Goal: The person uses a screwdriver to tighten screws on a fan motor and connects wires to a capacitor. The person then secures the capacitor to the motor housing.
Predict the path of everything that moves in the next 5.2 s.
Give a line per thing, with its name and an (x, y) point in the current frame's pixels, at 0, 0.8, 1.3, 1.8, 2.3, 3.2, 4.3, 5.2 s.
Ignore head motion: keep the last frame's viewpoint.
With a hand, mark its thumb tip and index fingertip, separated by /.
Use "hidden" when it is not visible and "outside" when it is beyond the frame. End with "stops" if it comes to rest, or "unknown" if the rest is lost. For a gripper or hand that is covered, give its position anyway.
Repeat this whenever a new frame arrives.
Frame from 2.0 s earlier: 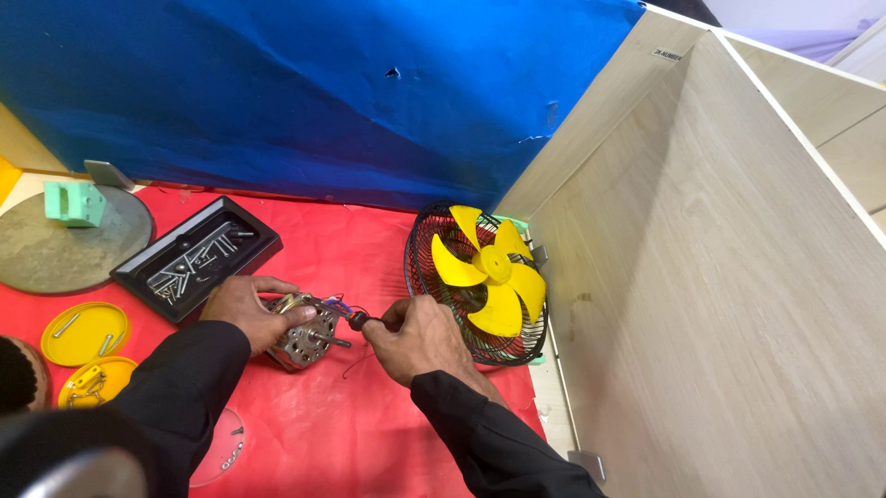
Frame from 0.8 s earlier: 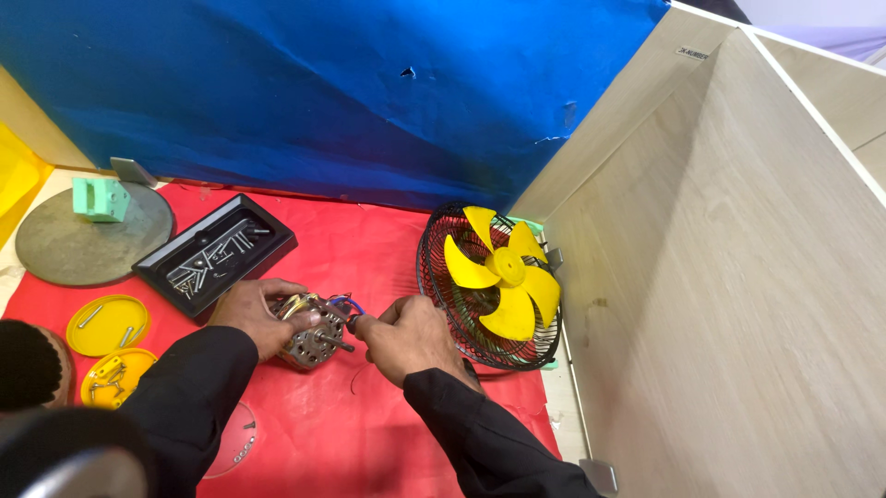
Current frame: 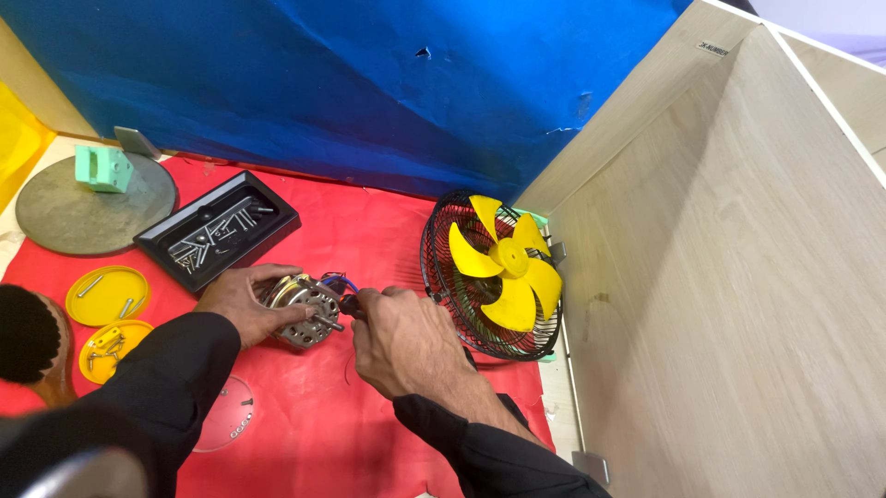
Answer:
metal fan motor with wires and capacitor: (303, 313) (302, 314) (305, 318) (305, 319) (299, 317) (296, 329) (297, 326) (302, 333)
black-handled Phillips screwdriver with orange collar: (347, 303) (351, 309) (345, 319) (346, 320) (341, 311) (342, 326) (382, 317) (372, 315)
left hand: (311, 316)/(302, 279) (310, 318)/(302, 278) (314, 321)/(308, 278) (309, 323)/(304, 279) (308, 323)/(300, 281) (301, 338)/(290, 273) (304, 353)/(292, 252) (308, 325)/(302, 297)
right hand: (362, 323)/(372, 317) (361, 320)/(382, 325) (352, 341)/(366, 340) (346, 321)/(356, 344) (346, 330)/(364, 321) (347, 328)/(369, 337) (381, 355)/(403, 342) (363, 330)/(370, 328)

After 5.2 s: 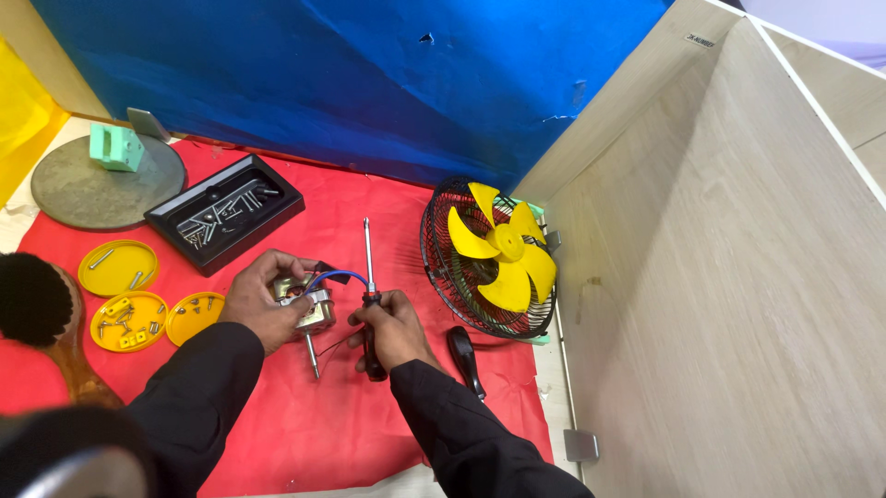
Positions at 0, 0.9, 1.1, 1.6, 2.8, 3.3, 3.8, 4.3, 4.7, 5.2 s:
black-handled Phillips screwdriver with orange collar: (371, 293) (364, 285) (364, 286) (372, 277) (366, 270) (366, 270) (366, 270) (366, 271) (370, 272) (360, 246)
left hand: (309, 301)/(304, 274) (316, 305)/(310, 261) (305, 277)/(297, 256) (223, 243)/(219, 235) (222, 243)/(220, 240) (223, 227)/(221, 218) (216, 232)/(228, 224) (216, 226)/(218, 226) (225, 220)/(232, 214) (304, 253)/(305, 250)
right hand: (363, 307)/(369, 307) (361, 312)/(371, 288) (362, 314)/(373, 291) (369, 285)/(378, 287) (360, 282)/(370, 281) (360, 283)/(371, 285) (359, 283)/(372, 285) (360, 284)/(372, 284) (363, 281)/(374, 284) (339, 260)/(345, 272)

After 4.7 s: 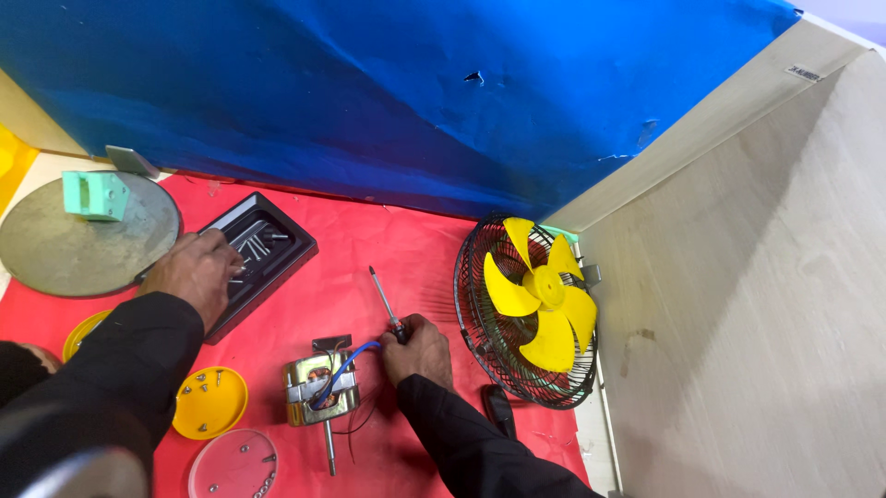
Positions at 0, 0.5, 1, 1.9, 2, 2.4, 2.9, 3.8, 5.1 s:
black-handled Phillips screwdriver with orange collar: (393, 321) (388, 311) (408, 335) (414, 386) (409, 387) (393, 397) (382, 398) (380, 381) (398, 377)
long silver screw: hidden (329, 322) (343, 350) (371, 405) (368, 408) (359, 412) hidden hidden hidden
left hand: (229, 270)/(237, 261) (324, 319)/(323, 314) (355, 351)/(355, 345) (342, 361)/(344, 352) (340, 367)/(346, 355) (339, 367)/(351, 365) (338, 362)/(347, 349) (336, 372)/(348, 363) (300, 349)/(322, 334)
right hand: (387, 334)/(398, 334) (364, 330)/(370, 339) (363, 353)/(368, 369) (372, 424)/(385, 418) (369, 427)/(383, 419) (361, 432)/(370, 424) (355, 430)/(364, 420) (356, 419)/(359, 403) (386, 397)/(385, 389)

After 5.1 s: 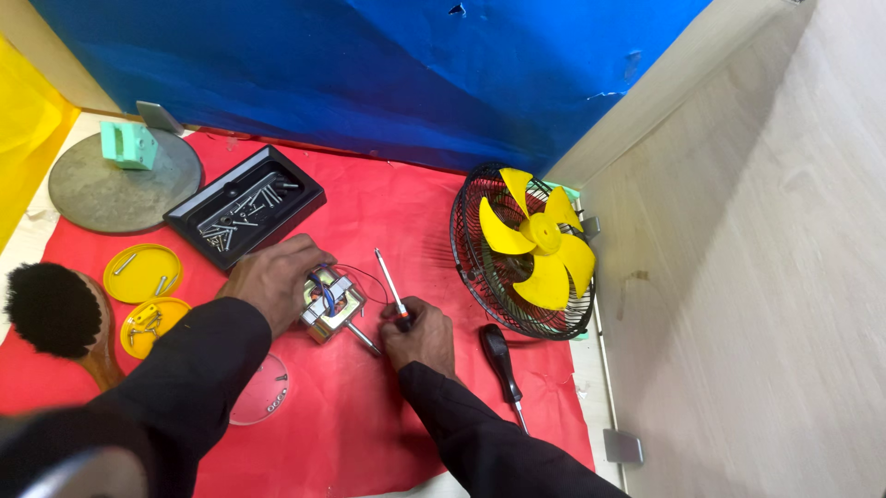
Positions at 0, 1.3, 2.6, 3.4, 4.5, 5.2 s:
black-handled Phillips screwdriver with orange collar: (400, 307) (388, 301) (386, 297) (391, 269) (373, 272) (377, 277)
left hand: (307, 272)/(327, 260) (339, 262)/(342, 254) (331, 264)/(334, 254) (329, 245)/(339, 240) (327, 257)/(336, 251) (329, 265)/(337, 257)
right hand: (388, 323)/(388, 318) (377, 311)/(385, 308) (361, 314)/(373, 310) (358, 284)/(367, 289) (348, 290)/(355, 294) (350, 300)/(359, 291)

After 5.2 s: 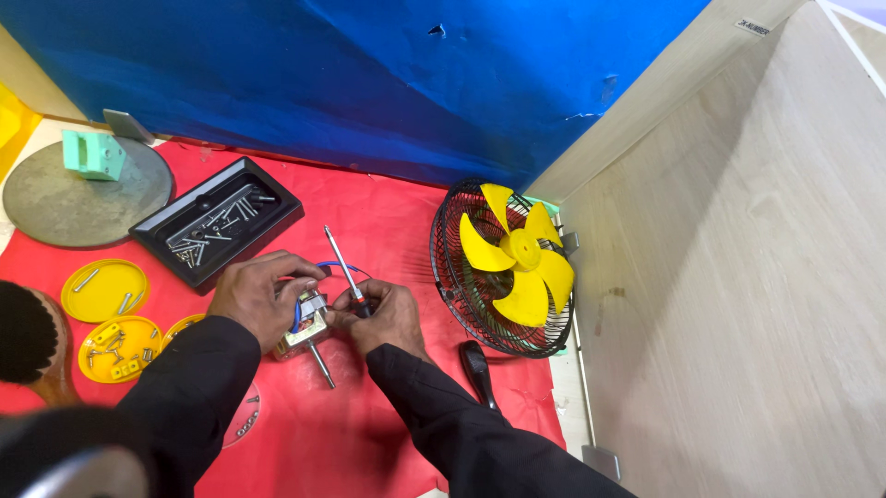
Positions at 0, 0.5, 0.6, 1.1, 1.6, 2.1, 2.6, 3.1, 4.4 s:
left hand: (308, 283)/(316, 275) (317, 283)/(315, 274) (315, 281)/(312, 271) (313, 283)/(301, 277) (325, 286)/(308, 276) (306, 285)/(311, 288) (307, 290)/(305, 292) (310, 288)/(308, 287) (323, 306)/(306, 281)

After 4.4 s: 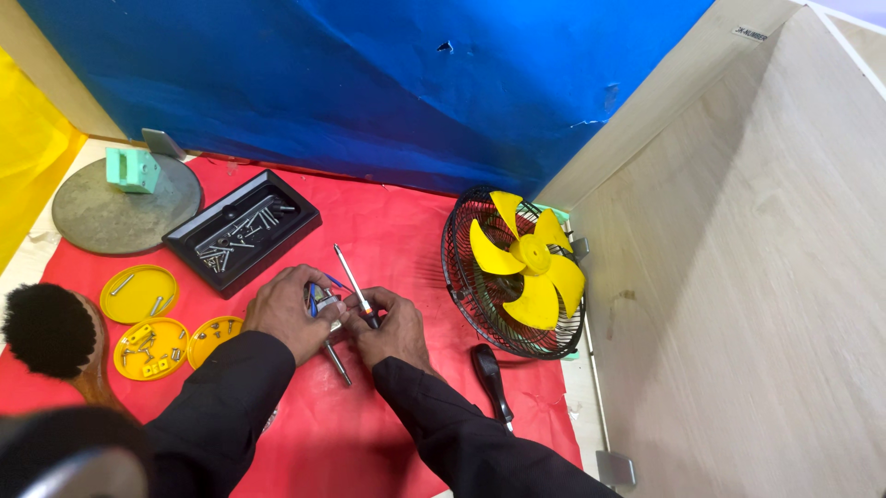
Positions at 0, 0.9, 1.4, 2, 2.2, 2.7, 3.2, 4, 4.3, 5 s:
black-handled Phillips screwdriver with orange collar: (364, 304) (363, 308) (364, 312) (365, 313) (363, 315) (363, 317) (364, 318) (366, 321) stops
left hand: (337, 310)/(322, 286) (346, 315)/(327, 294) (331, 295)/(323, 294) (332, 293)/(324, 299) (331, 295)/(325, 298) (333, 296)/(327, 291) (339, 300)/(331, 294) (344, 298)/(337, 297) (344, 300)/(340, 299) (343, 303)/(339, 304)
right hand: (344, 313)/(350, 309) (345, 316)/(353, 316) (350, 322)/(353, 319) (352, 321)/(355, 319) (352, 324)/(357, 321) (353, 325)/(360, 325) (351, 326)/(361, 326) stops

